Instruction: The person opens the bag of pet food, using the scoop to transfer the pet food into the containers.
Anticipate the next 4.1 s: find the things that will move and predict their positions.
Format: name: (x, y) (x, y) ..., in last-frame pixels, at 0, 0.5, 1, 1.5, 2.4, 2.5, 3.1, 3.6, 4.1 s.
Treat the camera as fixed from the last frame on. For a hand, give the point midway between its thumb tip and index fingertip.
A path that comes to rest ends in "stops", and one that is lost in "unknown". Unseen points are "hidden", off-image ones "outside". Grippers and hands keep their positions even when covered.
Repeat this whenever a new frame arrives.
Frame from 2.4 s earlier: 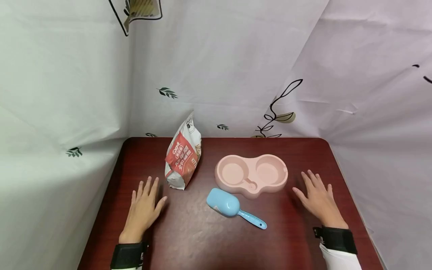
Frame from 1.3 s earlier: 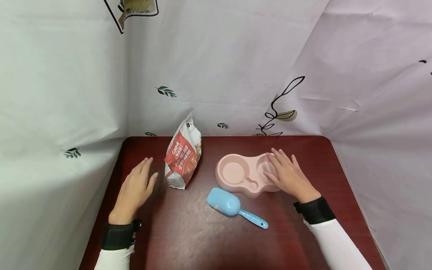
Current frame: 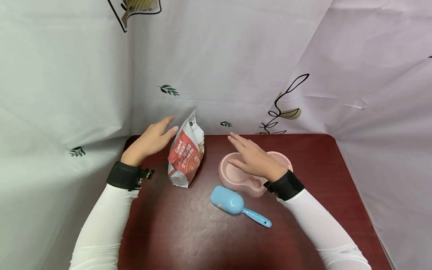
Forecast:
red and white pet food bag: (186, 154) (186, 154) (187, 154) (188, 155) (194, 166) stops
left hand: (175, 122) (187, 118) (193, 117) (196, 118) (210, 135) (212, 137) stops
right hand: (231, 150) (218, 144) (209, 139) (204, 140) (209, 137) (212, 137) (213, 140) (214, 135) (213, 134)

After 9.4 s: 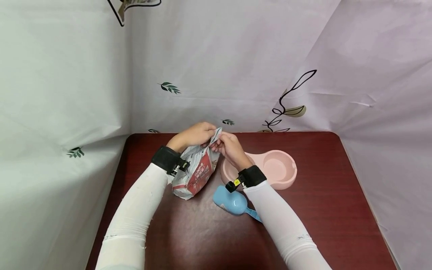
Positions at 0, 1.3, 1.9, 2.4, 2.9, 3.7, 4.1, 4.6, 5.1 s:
left hand: (216, 135) (211, 138) (210, 142) (207, 142) (203, 141) (201, 149) (196, 149) (193, 146) (192, 146)
right hand: (219, 139) (215, 141) (212, 141) (216, 143) (220, 147) (216, 156) (221, 159) (225, 161) (231, 165)

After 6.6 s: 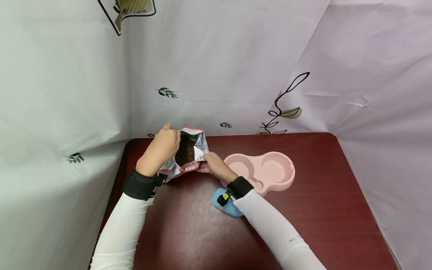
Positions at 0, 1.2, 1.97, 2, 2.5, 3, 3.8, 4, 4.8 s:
red and white pet food bag: (185, 154) (185, 157) (189, 158) (189, 157) (193, 159) stops
left hand: (177, 141) (194, 157) (175, 152) (174, 151) (181, 146) (194, 145) (194, 147) (194, 144) (193, 141)
right hand: (200, 157) (210, 170) (223, 170) (224, 170) (228, 171) (226, 173) (227, 175) (228, 175) (252, 190)

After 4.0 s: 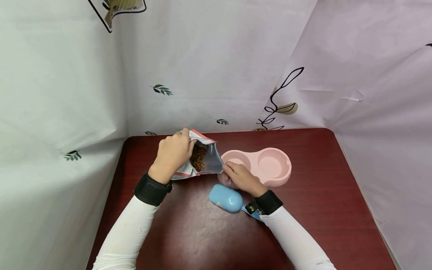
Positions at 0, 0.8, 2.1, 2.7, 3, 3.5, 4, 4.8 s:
light blue plastic scoop: (232, 202) (232, 202) (232, 202) (232, 202) (232, 203) (230, 208) (235, 203) (240, 198)
right hand: (224, 171) (248, 186) (257, 206) (249, 213) (249, 215) (248, 216) (257, 208) (268, 201)

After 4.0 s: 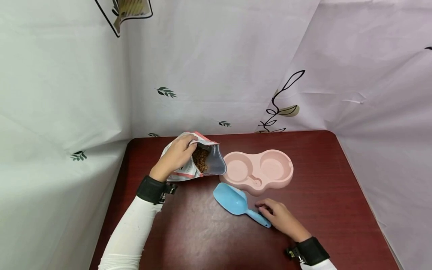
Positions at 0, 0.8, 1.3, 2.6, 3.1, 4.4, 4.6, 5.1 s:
light blue plastic scoop: (237, 204) (242, 199) (240, 200) (237, 201) (245, 192) (244, 174) (241, 177) (231, 184)
left hand: (197, 141) (198, 141) (198, 141) (198, 140) (199, 141) (205, 147) (207, 151) (208, 159)
right hand: (259, 209) (270, 202) (254, 213) (249, 218) (259, 210) (260, 190) (255, 190) (245, 198)

